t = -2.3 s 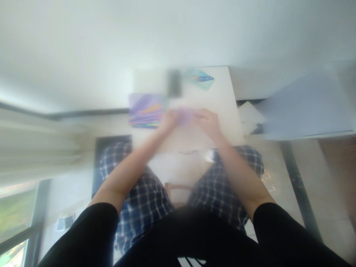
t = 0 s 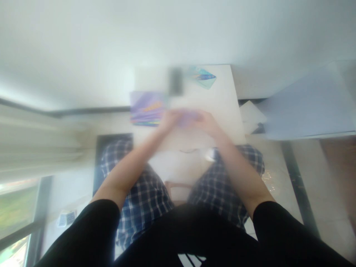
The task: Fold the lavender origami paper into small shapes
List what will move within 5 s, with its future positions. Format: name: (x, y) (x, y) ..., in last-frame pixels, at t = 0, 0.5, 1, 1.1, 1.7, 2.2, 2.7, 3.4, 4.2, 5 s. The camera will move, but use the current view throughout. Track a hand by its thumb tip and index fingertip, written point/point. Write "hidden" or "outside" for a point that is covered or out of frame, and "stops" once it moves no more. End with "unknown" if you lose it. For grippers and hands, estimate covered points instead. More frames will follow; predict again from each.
lavender origami paper: (188, 119) (187, 119) (189, 118) (189, 118) (189, 125) (189, 125) (188, 125) (188, 124) (188, 118) (191, 110)
left hand: (185, 111)/(186, 113) (186, 112)/(186, 114) (185, 110)/(185, 110) (185, 112)/(186, 111) (187, 116)/(191, 118) (188, 117)/(189, 120) (190, 118)/(189, 120) (187, 117)/(188, 118) (184, 111)/(187, 110) (189, 117)/(187, 110)
right hand: (188, 122)/(188, 114) (188, 120)/(187, 117) (188, 119)/(189, 114) (189, 118)/(189, 112) (194, 115)/(192, 114) (191, 116)/(191, 115) stops

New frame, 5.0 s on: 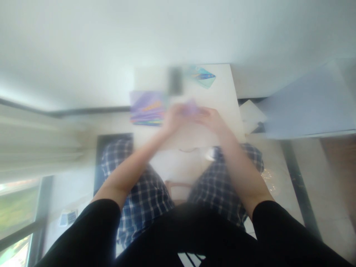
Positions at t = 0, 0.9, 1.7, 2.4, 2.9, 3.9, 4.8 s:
lavender origami paper: (191, 109) (191, 107) (185, 109) (183, 109) (185, 109) (186, 115) (188, 116)
left hand: (189, 116)/(187, 110) (186, 114)/(181, 96) (185, 112)/(182, 110) (190, 116)/(186, 101) (189, 116)/(188, 103) (189, 117)/(189, 111) (187, 111)/(192, 112)
right hand: (192, 117)/(192, 111) (192, 110)/(193, 109) (188, 114)/(193, 106) (192, 115)/(189, 112) (193, 116)/(187, 115) (190, 116)/(188, 115) (191, 113)/(191, 114)

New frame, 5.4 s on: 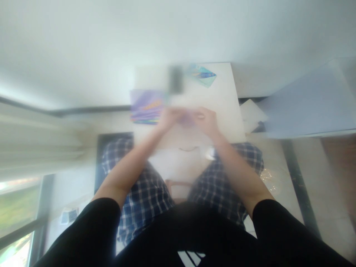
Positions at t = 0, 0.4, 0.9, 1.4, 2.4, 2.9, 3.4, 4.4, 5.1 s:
left hand: (186, 112)/(188, 115) (186, 112)/(188, 118) (188, 113)/(190, 117) (187, 114)/(188, 114) (187, 113)/(187, 113) (188, 113)/(188, 111) (182, 108)/(182, 108) (184, 110)/(183, 109) (181, 109)/(180, 103)
right hand: (189, 113)/(190, 115) (189, 115)/(189, 116) (191, 114)/(190, 116) (190, 113)/(190, 115) (189, 113)/(189, 115) (188, 114)/(189, 114) (189, 112)/(192, 111) (194, 110)/(196, 108) (186, 117)/(187, 116)

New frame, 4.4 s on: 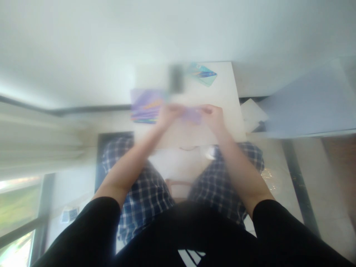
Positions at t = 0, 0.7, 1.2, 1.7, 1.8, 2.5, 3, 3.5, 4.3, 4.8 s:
lavender origami paper: (191, 115) (190, 114) (189, 113) (187, 108) (186, 107) (192, 110) (189, 107) (189, 105) (188, 104) (191, 110)
left hand: (185, 110)/(184, 109) (182, 108)/(180, 102) (182, 107)/(180, 103) (179, 104)/(177, 103) (178, 103)/(176, 103) (184, 109)/(183, 110) (181, 106)/(180, 106) (180, 105)/(178, 106) (181, 106)/(180, 108) (184, 108)/(182, 112)
right hand: (195, 109)/(196, 108) (187, 117)/(188, 115) (192, 110)/(191, 115) (191, 113)/(188, 116) (188, 117)/(187, 116) (186, 117)/(188, 113) (184, 117)/(188, 114) (183, 116)/(187, 114) (194, 105)/(191, 114) (198, 104)/(196, 113)

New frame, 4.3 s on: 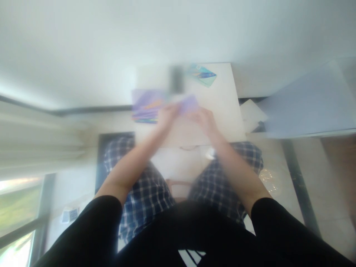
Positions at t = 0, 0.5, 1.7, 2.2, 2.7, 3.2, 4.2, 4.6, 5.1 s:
lavender origami paper: (189, 105) (192, 111) (189, 110) (191, 112) (188, 113) (186, 112) (186, 112) (188, 115) (188, 117)
left hand: (181, 106)/(180, 108) (185, 109)/(183, 112) (186, 113)/(184, 114) (186, 108)/(185, 113) (181, 107)/(182, 114) (179, 105)/(181, 112) (180, 104)/(180, 110) (184, 108)/(184, 111) (181, 106)/(179, 117)
right hand: (195, 106)/(191, 114) (199, 105)/(196, 114) (198, 109)/(195, 105) (195, 110)/(194, 106) (196, 113)/(192, 110) (194, 116)/(188, 115) (189, 120)/(182, 119) (192, 112)/(191, 107) (188, 118)/(190, 122)

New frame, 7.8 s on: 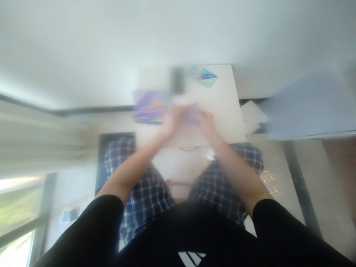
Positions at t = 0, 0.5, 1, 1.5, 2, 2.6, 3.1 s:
left hand: (186, 112)/(191, 106) (190, 112)/(191, 108) (189, 115)/(187, 117) (188, 115)/(184, 119) (187, 116)/(185, 117) (189, 112)/(185, 119) (187, 111)/(185, 116)
right hand: (194, 108)/(191, 113) (193, 110)/(189, 111) (191, 113)/(189, 111) (190, 117)/(190, 109) (189, 119)/(189, 112) (189, 124)/(190, 113) (189, 125)/(190, 115)

